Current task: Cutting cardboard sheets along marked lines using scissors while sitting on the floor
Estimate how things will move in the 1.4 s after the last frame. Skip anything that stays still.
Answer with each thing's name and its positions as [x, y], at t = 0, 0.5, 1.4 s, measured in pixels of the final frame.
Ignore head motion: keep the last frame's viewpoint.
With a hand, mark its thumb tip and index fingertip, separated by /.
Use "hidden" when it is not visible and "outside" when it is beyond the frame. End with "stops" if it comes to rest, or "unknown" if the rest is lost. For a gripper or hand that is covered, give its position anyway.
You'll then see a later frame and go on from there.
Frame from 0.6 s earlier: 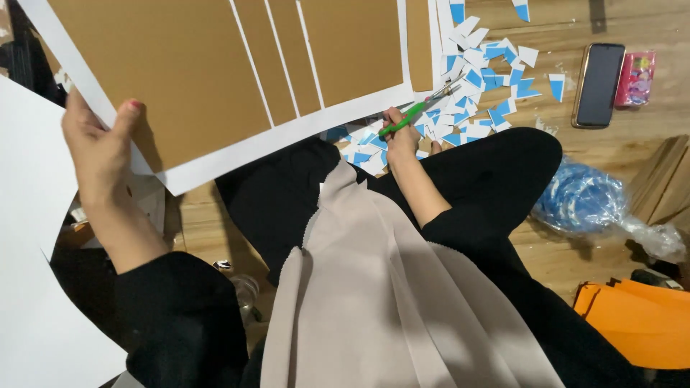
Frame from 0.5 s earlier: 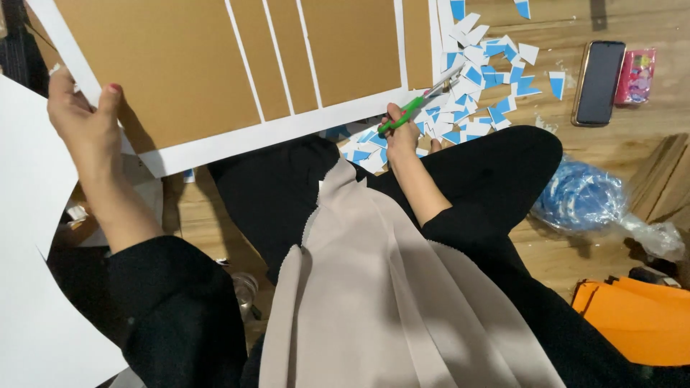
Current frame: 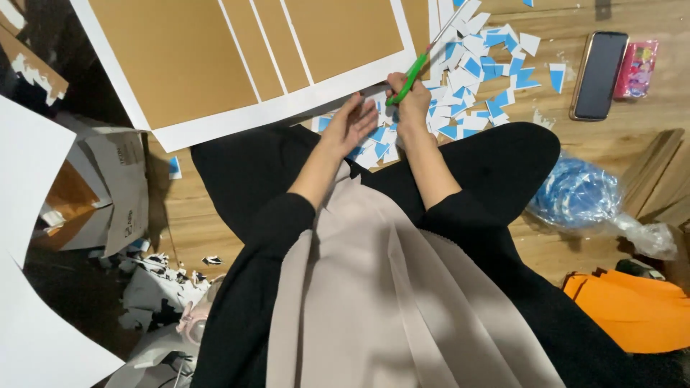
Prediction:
green-handled scissors: [422, 60] [405, 110] [404, 98]
left hand: [356, 97]/[364, 99] [355, 65]/[360, 72] [347, 76]/[351, 84]
right hand: [389, 75]/[394, 79] [394, 115]/[389, 133] [392, 99]/[391, 122]

